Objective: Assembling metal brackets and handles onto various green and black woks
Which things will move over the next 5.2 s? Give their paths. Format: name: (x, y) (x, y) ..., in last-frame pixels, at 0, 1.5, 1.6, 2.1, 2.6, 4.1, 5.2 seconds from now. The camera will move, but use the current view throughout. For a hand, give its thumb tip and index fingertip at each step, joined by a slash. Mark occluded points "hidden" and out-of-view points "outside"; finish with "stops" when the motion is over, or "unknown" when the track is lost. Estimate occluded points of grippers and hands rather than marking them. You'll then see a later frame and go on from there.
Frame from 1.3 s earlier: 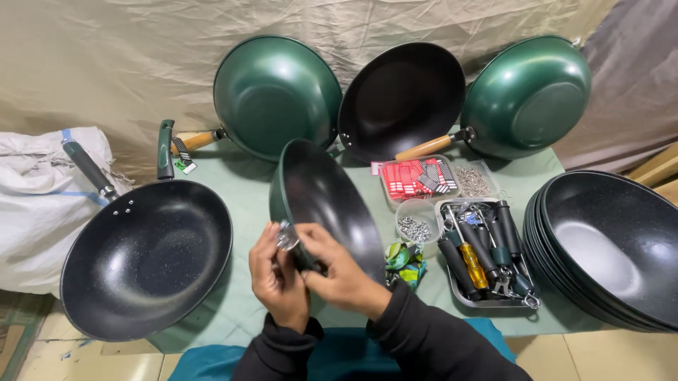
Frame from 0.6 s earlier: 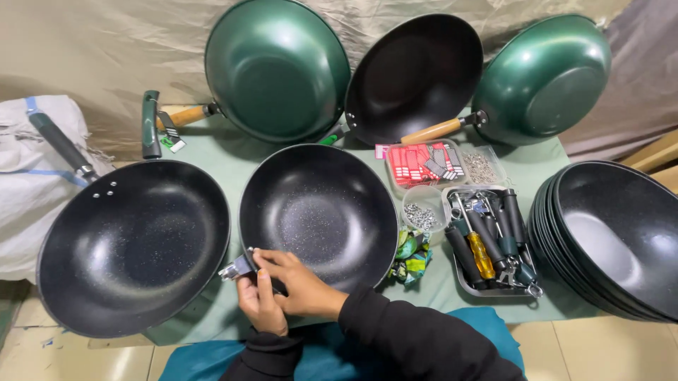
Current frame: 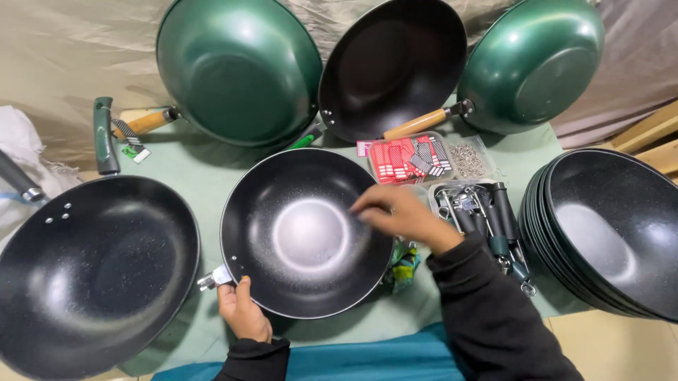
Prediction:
left hand: (244, 282)/(239, 267) (244, 277)/(240, 262) (244, 277)/(242, 263) (245, 277)/(242, 264) (234, 278)/(245, 262) (235, 270)/(236, 265) (233, 272)/(233, 269)
right hand: (366, 218)/(355, 211) (403, 209)/(401, 206) (404, 210)/(402, 207) (411, 210)/(409, 206) (409, 206)/(412, 205) (259, 253)/(258, 248) (243, 262)/(240, 257)

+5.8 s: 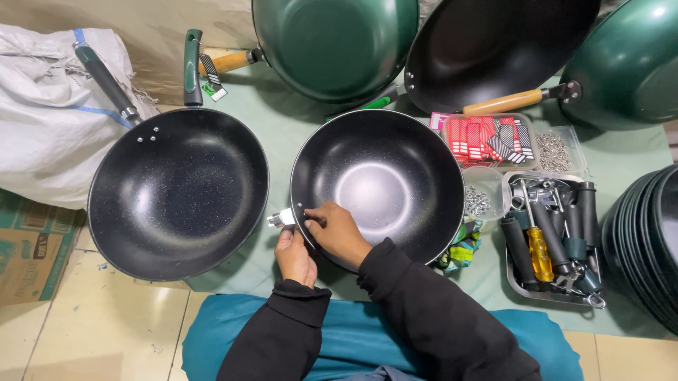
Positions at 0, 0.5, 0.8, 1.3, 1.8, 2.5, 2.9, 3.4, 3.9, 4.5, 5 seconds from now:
green wok with black interior: (377, 190) (380, 190) (379, 191) (368, 191) (386, 164) (413, 188) (422, 193) stops
metal handle bracket: (282, 218) (285, 217) (283, 218) (286, 215) (422, 176) (517, 149) (523, 151) (524, 151) stops
left hand: (299, 222)/(298, 219) (297, 223)/(297, 220) (301, 221)/(300, 218) (305, 220)/(297, 216) (407, 177)/(406, 177) (491, 154)/(491, 151) (461, 143)/(494, 140) (489, 129)/(507, 130) (501, 140)/(511, 140) (505, 148)/(504, 155) (501, 146)/(500, 150)
right hand: (310, 224)/(306, 214) (311, 250)/(308, 212) (325, 251)/(309, 211) (336, 257)/(308, 215) (399, 249)/(391, 208) (466, 206)/(465, 179) (476, 205)/(479, 176) stops

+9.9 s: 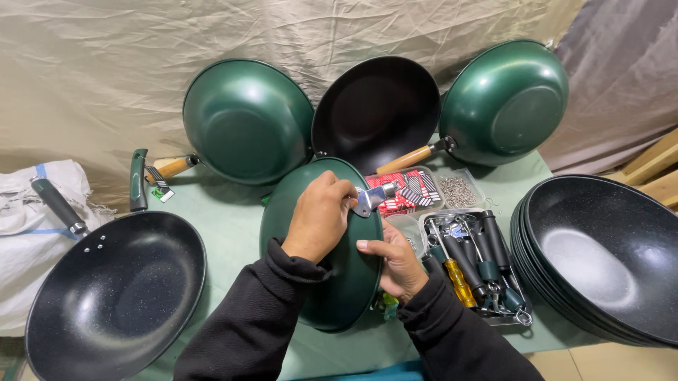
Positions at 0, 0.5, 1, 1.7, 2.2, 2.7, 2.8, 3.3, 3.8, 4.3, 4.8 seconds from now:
metal handle bracket: (373, 198) (371, 198) (372, 198) (371, 198) (373, 198) (374, 198) (374, 199) (380, 206) (381, 210) stops
left hand: (353, 203)/(351, 199) (351, 203)/(350, 200) (352, 201)/(351, 200) (349, 200)/(350, 202) (355, 204)/(349, 199) (353, 205)/(352, 202) (354, 205)/(353, 202) (362, 210)/(358, 206) (361, 206)/(356, 209) (368, 210)/(361, 212) (372, 212)/(363, 212)
right hand: (359, 246)/(359, 223) (359, 246)/(358, 222) (360, 246)/(359, 223) (359, 246)/(359, 222) (360, 246)/(360, 222) (360, 246)/(360, 222) (361, 246)/(361, 223) (372, 223)/(375, 229) (374, 225)/(375, 229) (373, 225)/(372, 226) (387, 226)/(380, 224)

